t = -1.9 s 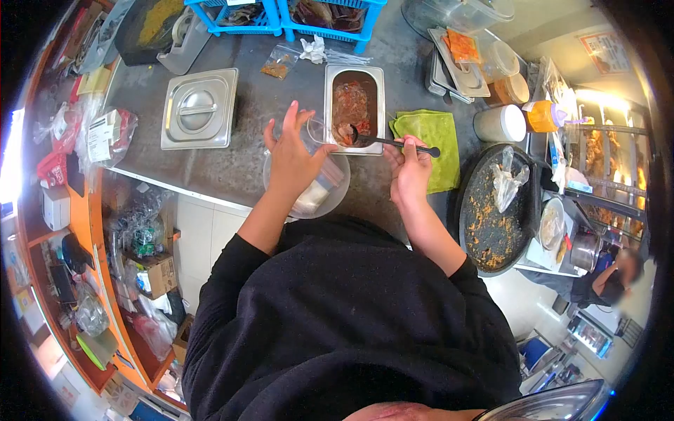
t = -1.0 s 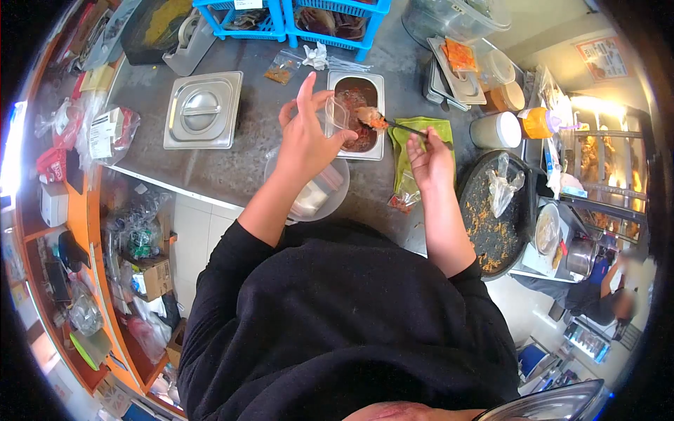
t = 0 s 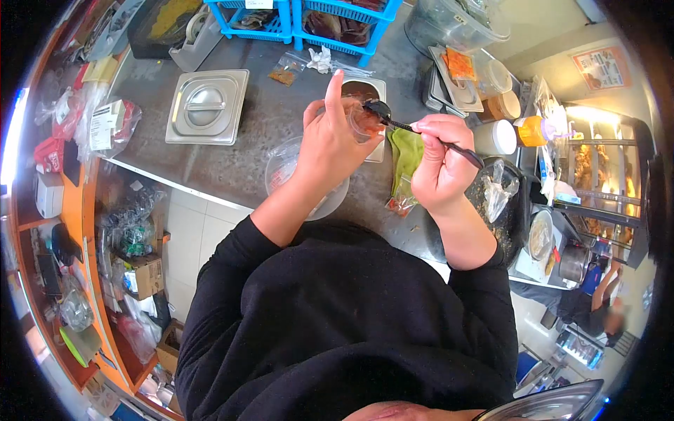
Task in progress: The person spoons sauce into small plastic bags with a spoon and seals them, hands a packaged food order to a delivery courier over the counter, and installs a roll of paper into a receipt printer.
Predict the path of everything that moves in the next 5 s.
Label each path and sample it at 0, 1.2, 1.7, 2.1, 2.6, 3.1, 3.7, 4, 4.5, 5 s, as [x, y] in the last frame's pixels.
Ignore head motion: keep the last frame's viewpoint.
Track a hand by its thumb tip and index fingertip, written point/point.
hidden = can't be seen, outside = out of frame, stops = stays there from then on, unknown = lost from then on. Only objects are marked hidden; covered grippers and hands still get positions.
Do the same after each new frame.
black long-handled spoon: [416, 131] [412, 125] [371, 136] [339, 145] stops
small clear zip bag: [363, 121] [351, 127] [401, 168] [426, 217] [410, 229] [401, 210] stops
small clear zip bag: hidden hidden hidden hidden hidden hidden [340, 197] [326, 209] [330, 224] [306, 221]
left hand: [375, 137]/[337, 73] [371, 141]/[316, 76] [399, 166]/[394, 139] [432, 196]/[431, 193] [418, 216]/[416, 206] [320, 194]/[314, 186] [326, 206]/[325, 203] [321, 202]/[325, 207] [324, 221]/[321, 219] [294, 214]/[286, 210]
right hand: [427, 128]/[424, 126] [434, 133]/[432, 125] [424, 170]/[425, 162] [455, 208]/[452, 199] [429, 224]/[430, 214] [424, 167]/[425, 165] [352, 204]/[350, 192] [336, 219]/[335, 208] [331, 220]/[334, 215] [314, 240]/[313, 236]

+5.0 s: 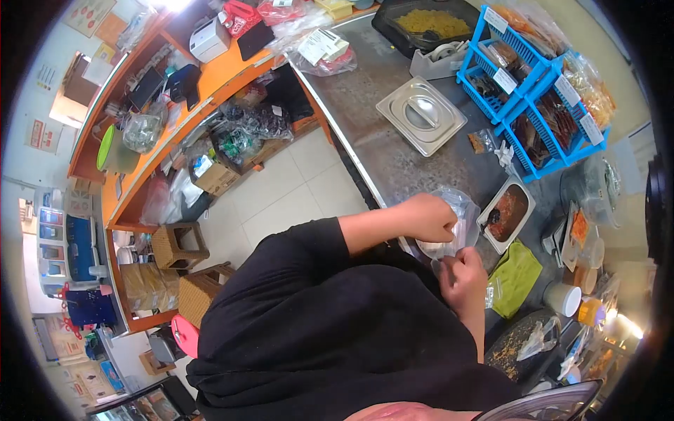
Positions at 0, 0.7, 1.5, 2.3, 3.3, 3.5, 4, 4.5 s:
black long-handled spoon: [485, 223] [485, 223] [518, 233] [508, 238] [561, 238] [570, 232] [545, 235] [548, 231]
small clear zip bag: [451, 248] [485, 227] [480, 208] [485, 210] [517, 211] [523, 211] [521, 207] [513, 195]
left hand: [446, 237]/[439, 231] [484, 223]/[493, 223] [476, 221]/[497, 195] [477, 225]/[500, 200] [510, 231]/[521, 187] [517, 233]/[527, 187] [517, 230]/[528, 187] [513, 213]/[517, 164]
right hand: [448, 264]/[449, 261] [499, 236]/[504, 220] [525, 233]/[526, 229] [526, 239]/[524, 235] [588, 239]/[587, 233] [593, 231]/[592, 225] [554, 230]/[557, 228] [567, 233]/[565, 229]

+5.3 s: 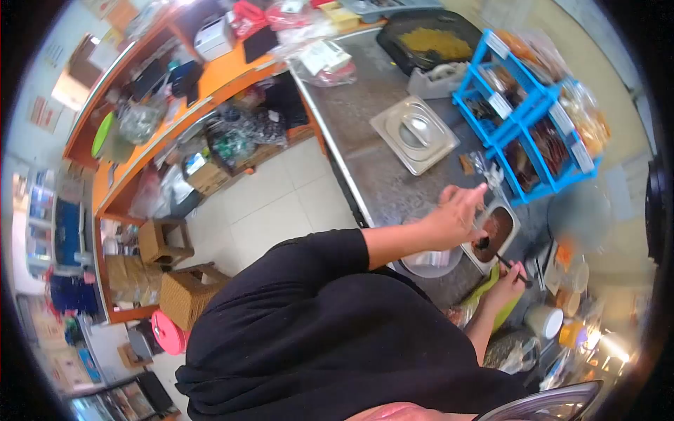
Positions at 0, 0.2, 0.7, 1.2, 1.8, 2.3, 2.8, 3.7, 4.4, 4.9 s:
black long-handled spoon: [502, 260] [510, 267] [538, 272] [534, 268] [523, 266] [532, 273] [530, 278] hidden hidden hidden
small clear zip bag: [479, 216] [475, 221] [501, 229] [495, 230] [485, 218] [503, 225] [502, 228] [512, 253] [510, 292] [504, 315]
left hand: [480, 236]/[481, 186] [480, 240]/[484, 190] [502, 246]/[514, 200] [502, 249]/[508, 201] [510, 199]/[505, 166] [509, 245]/[527, 188] [508, 247]/[521, 189] [527, 264]/[536, 222] [530, 287]/[529, 286] [523, 316]/[524, 314]
right hand: [517, 265]/[517, 262] [533, 276]/[534, 273] [562, 288]/[564, 283] [553, 289]/[553, 285] [546, 288]/[547, 283] [553, 300]/[549, 305] [548, 302]/[545, 304] [511, 268]/[519, 266] [534, 318]/[537, 315] [527, 337]/[529, 328]

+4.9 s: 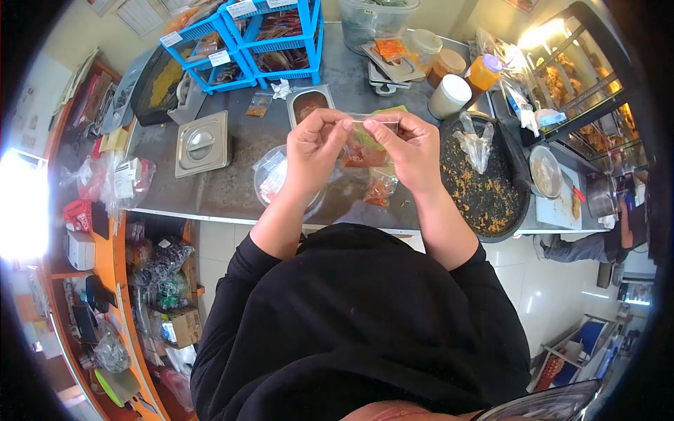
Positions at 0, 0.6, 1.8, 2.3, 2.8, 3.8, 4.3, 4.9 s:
black long-handled spoon: hidden [308, 142] [308, 142] [308, 142] [308, 142] [308, 142] [308, 142] [327, 124]
small clear zip bag: [366, 142] [379, 149] [372, 183] stops
small clear zip bag: hidden hidden [316, 200] [305, 202] [308, 206] [266, 192] [245, 186] [280, 146]
left hand: [348, 124]/[349, 121] [379, 165]/[371, 129] [304, 199]/[301, 194] [293, 186]/[296, 191] [299, 195]/[300, 196] [200, 254]/[223, 239] [222, 194]/[243, 174] [293, 154]/[267, 126]
right hand: [371, 126]/[367, 119] [389, 130]/[383, 129] [313, 184]/[312, 177] [297, 189]/[295, 179] [304, 194]/[303, 190] [203, 259]/[207, 256] [294, 156]/[281, 148] [330, 122]/[319, 117]

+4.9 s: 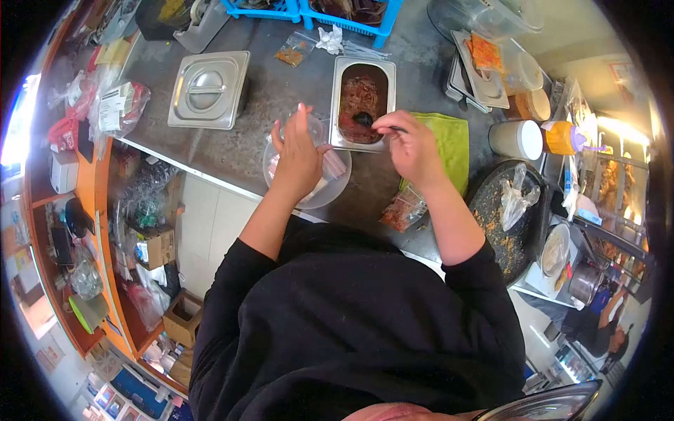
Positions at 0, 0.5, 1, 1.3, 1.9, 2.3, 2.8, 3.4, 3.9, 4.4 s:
black long-handled spoon: [381, 126] [388, 129] [396, 131] [403, 126] [390, 129] [396, 130] [420, 105] [424, 121] [433, 116] [440, 94]
small clear zip bag: [312, 135] [316, 129] [316, 129] [315, 127] [317, 127] [316, 127] [325, 118] [356, 96] [355, 104] [376, 106]
left hand: [324, 146]/[302, 106] [329, 146]/[304, 103] [331, 147]/[298, 102] [332, 143]/[289, 95] [330, 145]/[296, 96] [331, 145]/[297, 96] [342, 135]/[295, 79] [379, 115]/[296, 51] [377, 115]/[301, 52] [375, 127]/[372, 81]
right hand: [389, 133]/[379, 124] [403, 119]/[396, 118] [424, 128]/[416, 123] [435, 124]/[427, 121] [408, 124]/[399, 126] [423, 128]/[416, 122] [461, 99]/[454, 96] [464, 155]/[467, 150] [483, 137]/[484, 129] [469, 105]/[466, 96]

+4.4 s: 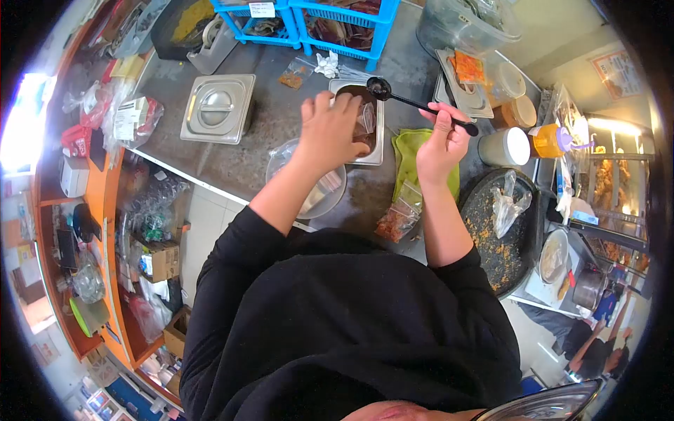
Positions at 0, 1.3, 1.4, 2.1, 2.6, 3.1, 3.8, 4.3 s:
black long-handled spoon: [419, 106] [371, 142] [380, 138] [407, 126] [379, 143] [403, 116] [384, 137] [410, 132]
small clear zip bag: [363, 121] [307, 109] [304, 110] [332, 120] [328, 121] [314, 118] [297, 126] [332, 123]
left hand: [363, 140]/[359, 99] [335, 121]/[285, 73] [331, 124]/[281, 77] [356, 138]/[311, 81] [352, 134]/[298, 77] [340, 130]/[280, 80] [327, 135]/[265, 88] [356, 139]/[302, 81]
right hand: [443, 112]/[441, 105] [377, 136]/[373, 133] [397, 129]/[393, 125] [449, 135]/[443, 135] [414, 156]/[412, 164] [436, 115]/[429, 109] [407, 128]/[403, 124] [443, 136]/[436, 136]

